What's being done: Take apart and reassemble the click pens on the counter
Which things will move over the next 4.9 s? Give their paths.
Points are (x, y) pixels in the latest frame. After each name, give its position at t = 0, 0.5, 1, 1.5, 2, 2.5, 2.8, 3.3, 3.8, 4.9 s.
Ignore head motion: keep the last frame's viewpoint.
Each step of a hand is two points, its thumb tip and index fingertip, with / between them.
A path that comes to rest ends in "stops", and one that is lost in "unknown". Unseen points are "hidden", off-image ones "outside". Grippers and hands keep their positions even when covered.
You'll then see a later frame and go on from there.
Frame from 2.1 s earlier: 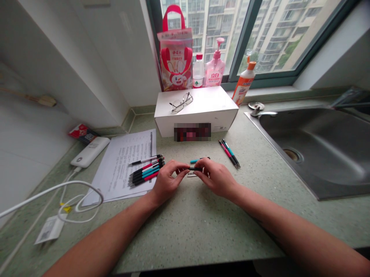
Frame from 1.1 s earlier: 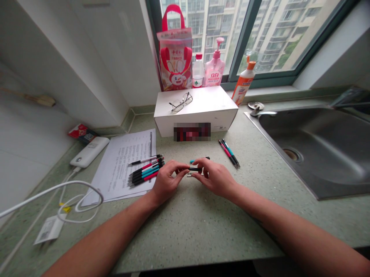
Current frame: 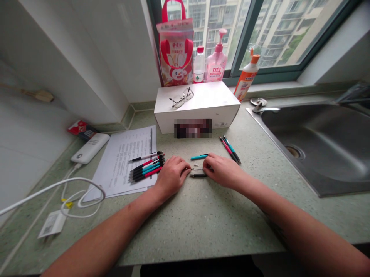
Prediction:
teal click pen barrel: (199, 157) (199, 157) (199, 157) (200, 160) (201, 159) (198, 161) (198, 161) (206, 151) (207, 148) (205, 150)
black pen grip section: (198, 175) (198, 175) (198, 175) (198, 175) (198, 175) (198, 175) (198, 175) (198, 175) (198, 175) (202, 199)
thin pen refill: (197, 170) (196, 170) (196, 170) (199, 170) (199, 178) (199, 178) (199, 178) (204, 178) (200, 166) (197, 144)
left hand: (190, 169)/(190, 170) (191, 170)/(190, 171) (192, 169)/(195, 164) (192, 167)/(194, 165) (187, 163)/(187, 164) (188, 162)/(188, 164) (189, 163)/(187, 163) (195, 179)/(195, 177) (187, 167)/(186, 168) (206, 210)/(207, 195)
right hand: (205, 167)/(206, 170) (203, 167)/(204, 170) (198, 166)/(199, 168) (202, 160)/(200, 159) (202, 159)/(201, 159) (200, 161)/(199, 162) (200, 162)/(197, 161) (207, 155)/(201, 146) (211, 151)/(204, 145) (208, 154)/(199, 144)

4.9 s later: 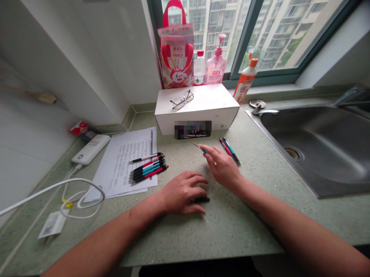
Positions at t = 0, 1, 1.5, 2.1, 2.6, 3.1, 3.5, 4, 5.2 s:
teal click pen barrel: (205, 152) (199, 160) (197, 165) (196, 166) (196, 165) (196, 164) (196, 164) (196, 167) (203, 159)
black pen grip section: (201, 200) (181, 158) (183, 165) (187, 166) (186, 164) (186, 164) (187, 164) (189, 166) (194, 168)
thin pen refill: (197, 145) (191, 158) hidden hidden hidden hidden hidden hidden hidden
left hand: (206, 211)/(207, 196) (181, 161)/(183, 158) (187, 167)/(188, 165) (187, 168)/(189, 171) (187, 165)/(186, 163) (186, 165)/(185, 163) (186, 165)/(186, 163) (187, 166)/(187, 167) (190, 174)/(192, 176)
right hand: (208, 155)/(199, 145) (207, 159)/(194, 156) (198, 166)/(193, 165) (195, 168)/(195, 167) (196, 166)/(196, 166) (196, 165)/(196, 166) (196, 166)/(196, 166) (197, 166)/(195, 169) (203, 155)/(202, 141)

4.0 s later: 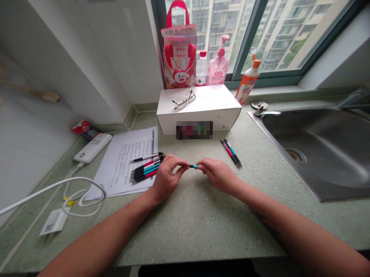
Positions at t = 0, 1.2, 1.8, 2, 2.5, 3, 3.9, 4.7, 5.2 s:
teal click pen barrel: (198, 167) (205, 159) (208, 156) (230, 132) hidden hidden (234, 149) stops
black pen grip section: (190, 166) (195, 168) (197, 171) hidden hidden hidden (243, 161) stops
left hand: (188, 166)/(188, 166) (192, 174)/(194, 176) (196, 177)/(198, 172) (194, 178)/(196, 168) (193, 176)/(195, 168) (190, 174)/(193, 167) stops
right hand: (198, 166)/(197, 169) (205, 155)/(204, 141) (208, 154)/(212, 133) (229, 138)/(229, 128) (230, 142)/(237, 138) (218, 148)/(219, 141) (183, 156)/(183, 142) (181, 157)/(180, 147) (181, 158)/(179, 144)

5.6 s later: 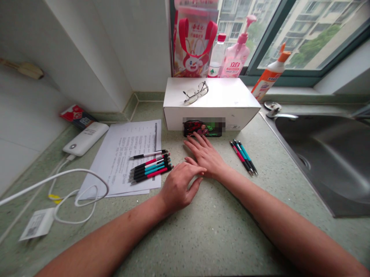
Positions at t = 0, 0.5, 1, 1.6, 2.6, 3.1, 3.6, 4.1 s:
red click pen barrel: (159, 172) (162, 171) (165, 170) (165, 169) (201, 159) (201, 158) (201, 161) (202, 163)
black pen grip section: (140, 180) hidden hidden hidden (187, 159) (186, 161) (185, 162) hidden
left hand: (201, 178)/(205, 173) (185, 168)/(187, 166) (159, 174)/(158, 176) (159, 172)/(158, 172) (195, 162)/(194, 159) (194, 157)/(194, 162) (197, 160)/(194, 166) (197, 161)/(194, 168)
right hand: (186, 158)/(184, 142) (189, 157)/(185, 147) (191, 160)/(186, 152) (194, 165)/(189, 160) (208, 158)/(202, 156) (209, 160)/(204, 156) (206, 163)/(205, 162) (205, 164)/(203, 164)

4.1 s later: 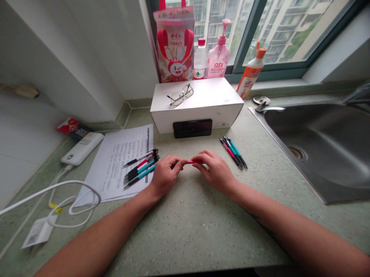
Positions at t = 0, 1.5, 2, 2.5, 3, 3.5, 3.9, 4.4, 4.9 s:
red click pen barrel: (191, 162) (204, 149) (200, 153) (205, 145) (200, 153) (197, 160) (199, 164) stops
black pen grip section: hidden (171, 154) (179, 159) (172, 157) (180, 161) stops
thin pen refill: hidden (188, 151) (189, 156) (184, 148) (189, 161) stops
left hand: (186, 160)/(184, 168) (174, 154)/(177, 153) (182, 160)/(186, 158) (177, 156)/(179, 153) (182, 162)/(185, 161) stops
right hand: (193, 163)/(192, 163) (205, 151)/(200, 150) (202, 154)/(195, 151) (205, 149)/(202, 145) (196, 165)/(190, 167) (200, 162)/(195, 161) (197, 155)/(195, 154) (188, 152)/(191, 135) (193, 158)/(190, 151)

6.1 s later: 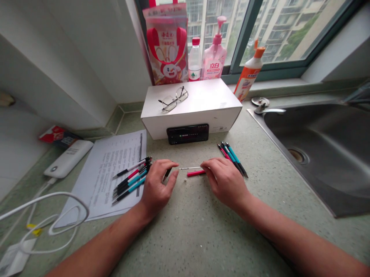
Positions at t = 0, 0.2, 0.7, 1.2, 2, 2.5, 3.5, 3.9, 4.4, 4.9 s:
thin pen refill: (192, 168) (192, 170) (194, 171) (199, 163) (194, 194) stops
left hand: (176, 171)/(178, 167) (179, 172)/(180, 171) (179, 173)/(181, 172) (176, 169)/(177, 170) (182, 182)/(190, 179) (193, 193)/(196, 186) (187, 182)/(186, 181) (188, 183)/(188, 182) (189, 185)/(189, 183) (183, 177)/(183, 178)
right hand: (206, 168)/(200, 169) (205, 170)/(200, 170) (205, 170)/(204, 174) (214, 163)/(211, 167) (199, 181)/(200, 178) (196, 186)/(200, 187) (195, 181)/(197, 182) (196, 181)/(198, 189) (194, 187)/(197, 184) (196, 184)/(197, 180)

